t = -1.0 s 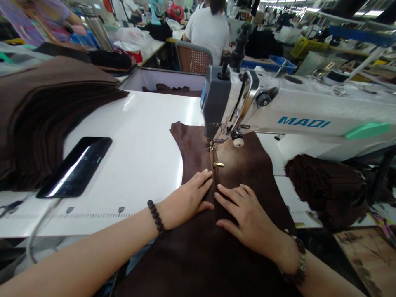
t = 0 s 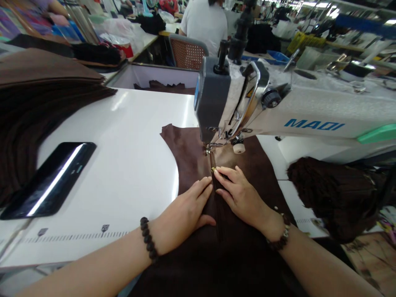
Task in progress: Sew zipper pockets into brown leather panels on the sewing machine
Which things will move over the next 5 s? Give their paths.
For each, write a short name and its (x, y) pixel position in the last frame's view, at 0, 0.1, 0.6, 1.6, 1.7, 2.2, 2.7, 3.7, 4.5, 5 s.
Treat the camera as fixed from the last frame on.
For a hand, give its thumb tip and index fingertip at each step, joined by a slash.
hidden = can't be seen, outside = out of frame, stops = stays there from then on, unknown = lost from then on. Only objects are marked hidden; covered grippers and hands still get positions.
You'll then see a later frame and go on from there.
brown leather panel with zipper: (215, 213) (216, 212) (216, 207) (213, 193) (213, 194) (214, 192) (213, 189) (214, 174) (212, 164) (210, 155)
left hand: (213, 221)/(215, 187) (213, 222)/(215, 190) (211, 216)/(215, 188) (209, 193)/(213, 172) (208, 193)/(213, 171) (208, 204)/(211, 182) (207, 207)/(211, 184) (208, 209)/(212, 190) (207, 201)/(212, 184) (207, 182)/(214, 171)
right hand: (220, 189)/(213, 174) (220, 189)/(214, 173) (219, 184)/(213, 169) (213, 163)/(211, 151) (214, 162)/(212, 150) (215, 183)/(213, 165) (216, 182)/(213, 164) (219, 186)/(214, 168) (219, 180)/(213, 163) (217, 166)/(212, 153)

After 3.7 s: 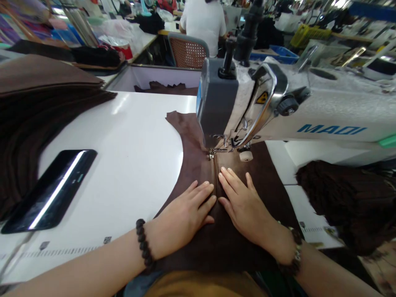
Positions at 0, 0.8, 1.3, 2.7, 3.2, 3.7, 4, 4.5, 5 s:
brown leather panel with zipper: (218, 180) (216, 169) (214, 159) (214, 152) (214, 149) (212, 149) (211, 149) (213, 149) (223, 166)
left hand: (213, 217)/(217, 197) (211, 209)/(216, 190) (211, 188)/(218, 177) (215, 186)/(217, 173) (215, 177)/(216, 166) (214, 174)/(215, 164) (214, 175)/(215, 166) (213, 176)/(215, 167) (197, 162)/(203, 158)
right hand: (223, 193)/(218, 174) (223, 186)/(217, 168) (221, 171)/(216, 157) (221, 164)/(218, 166) (224, 159)/(218, 162) (222, 157)/(217, 161) (221, 157)/(217, 160) (220, 159)/(217, 161) (222, 179)/(227, 164)

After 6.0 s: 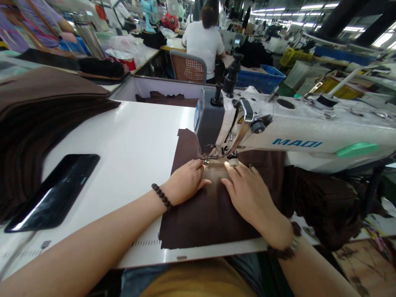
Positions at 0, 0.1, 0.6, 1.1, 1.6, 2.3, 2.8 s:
right hand: (226, 182)/(226, 169) (217, 175)/(215, 163) (214, 177)/(210, 166) (212, 179)/(210, 165) (212, 180)/(210, 166) (210, 176)/(210, 163) (209, 174)/(210, 162)

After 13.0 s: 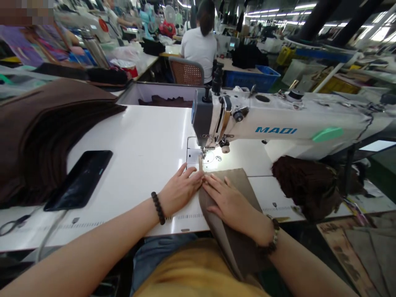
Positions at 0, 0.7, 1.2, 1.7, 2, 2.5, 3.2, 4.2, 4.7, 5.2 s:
beige pocket lining: (234, 213) (227, 194) (224, 192) (224, 190) (223, 189) (224, 190) (226, 189) hidden hidden hidden
brown zipper with gold pull: hidden hidden hidden hidden hidden hidden hidden hidden (346, 190) (221, 175)
left hand: (199, 185)/(205, 179) (203, 172)/(202, 161) (205, 197)/(208, 180) (204, 194)/(208, 180) (209, 239)/(216, 227) (202, 244)/(216, 232) (201, 253)/(213, 245) unknown
right hand: (210, 205)/(202, 184) (209, 176)/(204, 163) (208, 177)/(204, 164) unknown

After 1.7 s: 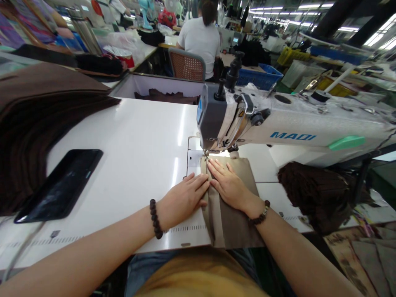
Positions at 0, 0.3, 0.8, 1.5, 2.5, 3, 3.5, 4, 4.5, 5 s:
brown zipper with gold pull: hidden hidden hidden hidden hidden (360, 203) (228, 183) (211, 192) stops
left hand: (207, 203)/(211, 187) (216, 262)/(222, 244) (206, 265)/(221, 250) (206, 280)/(219, 265) unknown

